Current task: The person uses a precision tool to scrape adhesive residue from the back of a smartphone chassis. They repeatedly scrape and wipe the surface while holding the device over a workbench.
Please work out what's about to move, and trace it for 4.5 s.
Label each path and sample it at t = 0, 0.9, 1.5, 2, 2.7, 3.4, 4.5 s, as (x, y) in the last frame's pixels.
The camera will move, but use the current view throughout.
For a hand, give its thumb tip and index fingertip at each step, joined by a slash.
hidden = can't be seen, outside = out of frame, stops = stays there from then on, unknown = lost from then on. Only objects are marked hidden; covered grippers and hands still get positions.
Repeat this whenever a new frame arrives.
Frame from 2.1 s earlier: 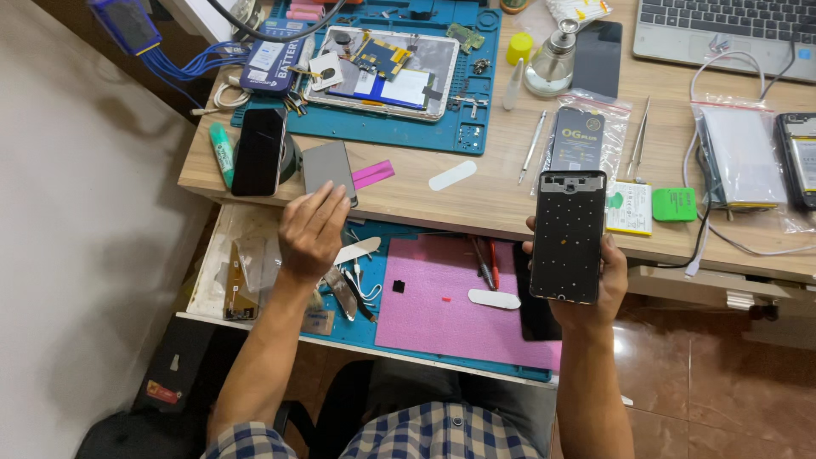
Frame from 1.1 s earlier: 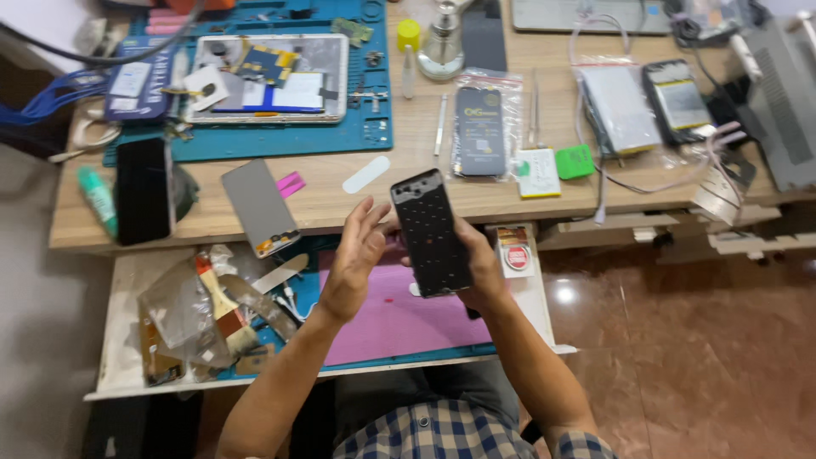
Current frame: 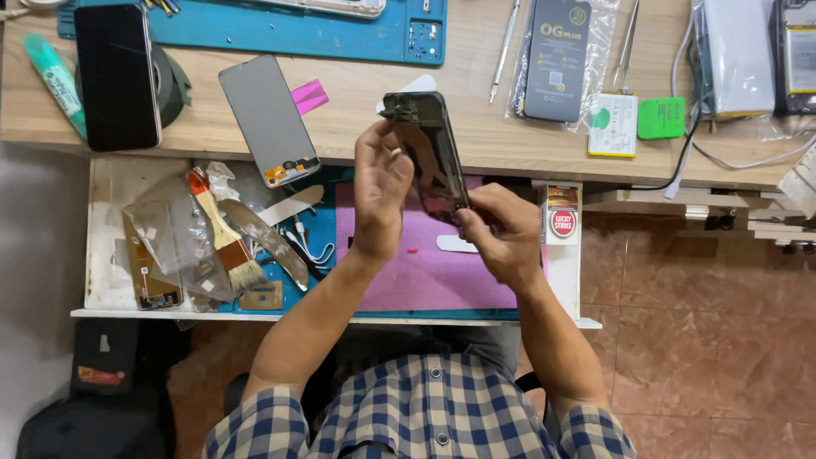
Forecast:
black smartphone chassis: (427, 156) (421, 191) (429, 197) (397, 190) stops
silver precision knife: (505, 46) (530, 106) (564, 210) (535, 215) (528, 217) (520, 221) (522, 224)
left hand: (406, 167)/(393, 129) (386, 174)/(451, 160) (395, 183)/(458, 166) (358, 188)/(406, 153) (367, 192)/(409, 166) stops
right hand: (463, 217)/(457, 203) (530, 146)/(542, 129) (529, 215)/(528, 199) (482, 246)/(480, 234) (483, 241)/(485, 231) (478, 241)/(481, 236) (474, 239)/(477, 233)

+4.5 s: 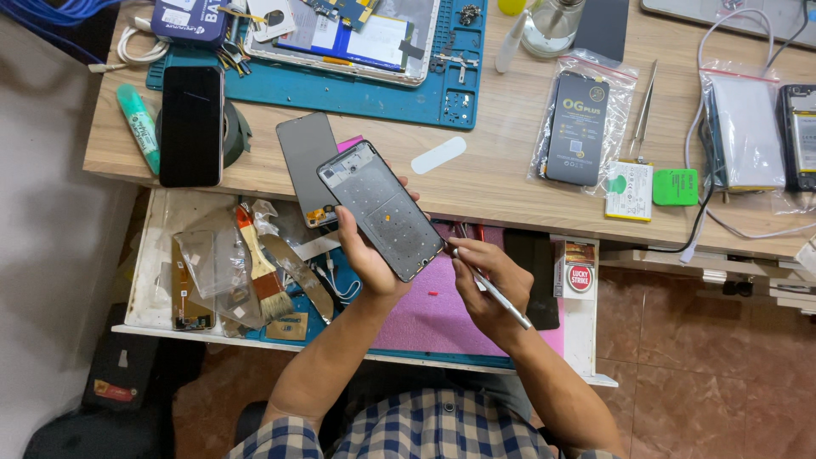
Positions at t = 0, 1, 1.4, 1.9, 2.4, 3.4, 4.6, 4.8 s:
black smartphone chassis: (381, 210) (379, 210) (390, 214) (421, 232) (454, 254) (468, 273) stops
silver precision knife: (491, 288) (489, 295) (488, 291) (498, 288) (516, 278) (545, 266) (552, 277) (548, 275)
left hand: (340, 214)/(386, 186) (338, 215)/(382, 184) (349, 218)/(393, 192) (391, 230)/(440, 211) (424, 252)/(481, 237) (440, 259)/(487, 253) (461, 272)/(497, 261) (461, 270)/(496, 258)
right hand: (456, 266)/(459, 259) (454, 271)/(458, 267) (453, 267)/(455, 263) (465, 258)/(467, 258) (485, 249)/(489, 246) (510, 239)/(514, 233) (520, 246)/(523, 250) (517, 248)/(520, 250)

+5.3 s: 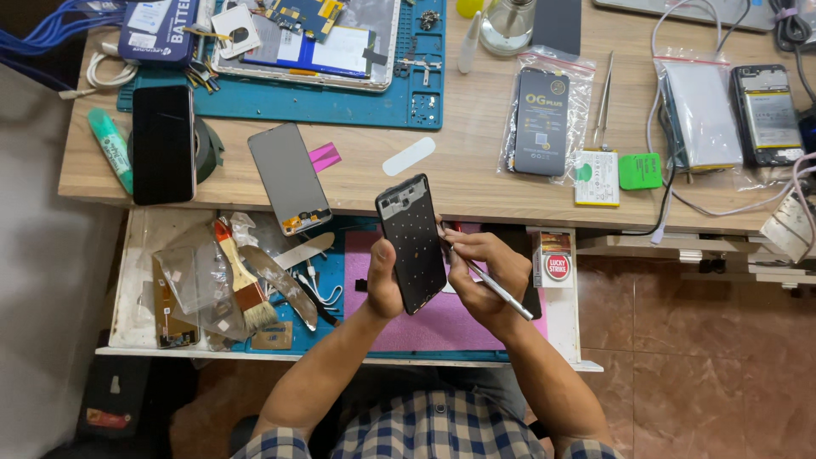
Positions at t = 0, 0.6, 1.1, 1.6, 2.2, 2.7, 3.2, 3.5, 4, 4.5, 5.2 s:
black smartphone chassis: (412, 244) (355, 224) (364, 227) (409, 246) (441, 272) (436, 270) (433, 269) (437, 259) (439, 249) (439, 246) (444, 243)
silver precision knife: (487, 279) (466, 293) (469, 292) (483, 281) (506, 267) (519, 255) (520, 255) (557, 254) (559, 251) (516, 270) (519, 269)
left hand: (390, 251)/(440, 228) (320, 242)/(362, 202) (330, 243)/(373, 205) (377, 253)/(425, 226) (415, 269)/(458, 250) (405, 243)/(459, 251) (405, 240)/(460, 251) (450, 280)/(431, 205) (471, 282)/(437, 209) (471, 274)/(433, 208) (471, 271)/(430, 206)
right hand: (455, 255)/(454, 258) (429, 270)/(428, 272) (433, 268)/(430, 270) (450, 254)/(449, 255) (474, 236)/(477, 236) (482, 235)/(482, 232) (481, 235)/(485, 230) (519, 225)/(507, 218) (530, 232)/(511, 213) (474, 245)/(474, 227) (485, 240)/(481, 220)

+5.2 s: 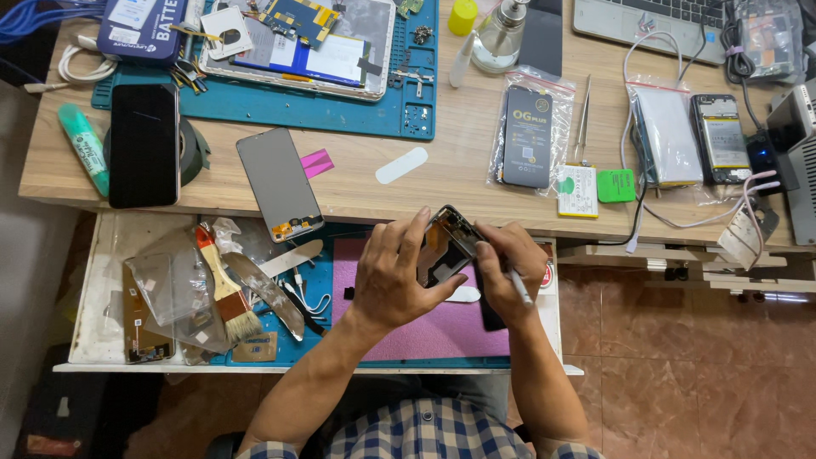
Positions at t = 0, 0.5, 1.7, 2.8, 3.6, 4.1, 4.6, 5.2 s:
black smartphone chassis: (442, 251) (414, 256) (427, 278) (425, 274) (432, 290) (435, 300) (436, 318) (442, 300)
silver precision knife: (515, 277) (535, 268) (523, 254) (516, 258) (517, 269) (526, 272) (542, 283) (535, 276)
left hand: (468, 279)/(431, 215) (441, 269)/(409, 215) (409, 237)/(462, 256) (407, 233)/(453, 254) (430, 253)/(466, 279) (434, 257)/(475, 287) (448, 280)/(482, 311) (445, 265)/(479, 290)
right hand: (482, 248)/(478, 229) (503, 242)/(489, 231) (485, 242)/(489, 233) (478, 245)/(481, 238) (475, 253)/(473, 246) (480, 261)/(475, 254) (494, 284)/(486, 289) (489, 262)/(487, 261)

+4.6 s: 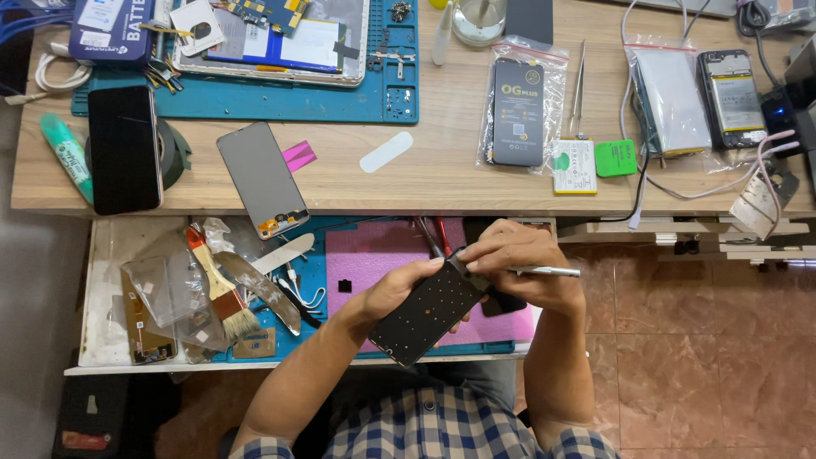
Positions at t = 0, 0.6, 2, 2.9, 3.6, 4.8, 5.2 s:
black smartphone chassis: (428, 309) (433, 290) (428, 287) (421, 306) (425, 289) (427, 295) (422, 285)
silver precision knife: (529, 269) (524, 262) (518, 264) (501, 285) (454, 322) (521, 263) (512, 261)
left hand: (439, 269)/(476, 299) (435, 255)/(471, 278) (429, 248)/(465, 278) (442, 265)/(461, 296) (449, 246)/(471, 269) (438, 252)/(465, 288) (423, 243)/(460, 271)
right hand: (479, 273)/(472, 278) (476, 249)/(473, 249) (471, 251)/(467, 249) (453, 289)/(443, 299) (407, 324)/(390, 332) (476, 256)/(469, 256) (472, 247)/(467, 247)

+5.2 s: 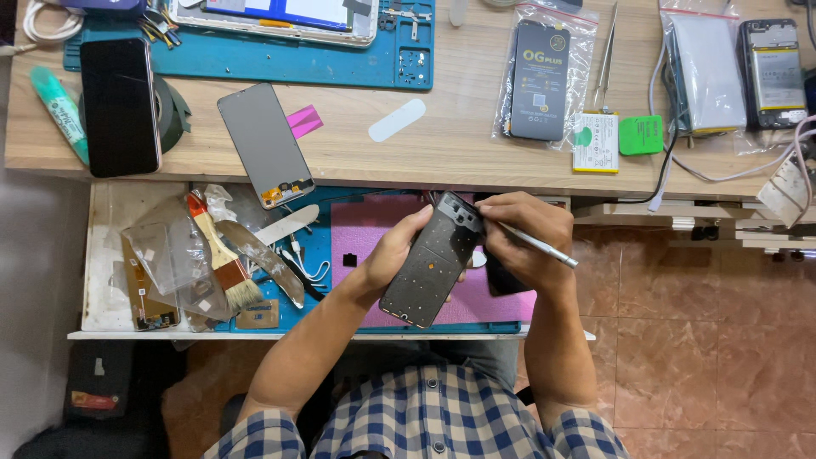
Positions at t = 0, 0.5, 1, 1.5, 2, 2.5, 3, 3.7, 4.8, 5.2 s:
black smartphone chassis: (431, 260) (427, 243) (397, 218) (349, 200) (342, 197) (345, 199) (359, 205) (367, 207) (426, 240) (420, 234)
silver precision knife: (528, 238) (513, 236) (479, 262) (478, 266) (464, 267) (465, 266) (460, 265) (463, 265) (504, 226) (503, 239)
left hand: (434, 216)/(471, 248) (407, 201)/(460, 223) (360, 195)/(423, 170) (292, 194)/(349, 149) (284, 196)/(340, 148) (287, 198)/(344, 151) (304, 199)/(362, 156) (315, 198)/(374, 158) (403, 206)/(455, 212) (394, 200)/(450, 195)
right hand: (487, 222)/(481, 222) (482, 214)/(479, 214) (444, 235)/(436, 235) (440, 246)/(441, 234) (433, 251)/(427, 249) (427, 251)/(432, 244) (421, 241)/(425, 239) (425, 239)/(428, 238) (469, 206)/(472, 201) (461, 223)/(462, 225)

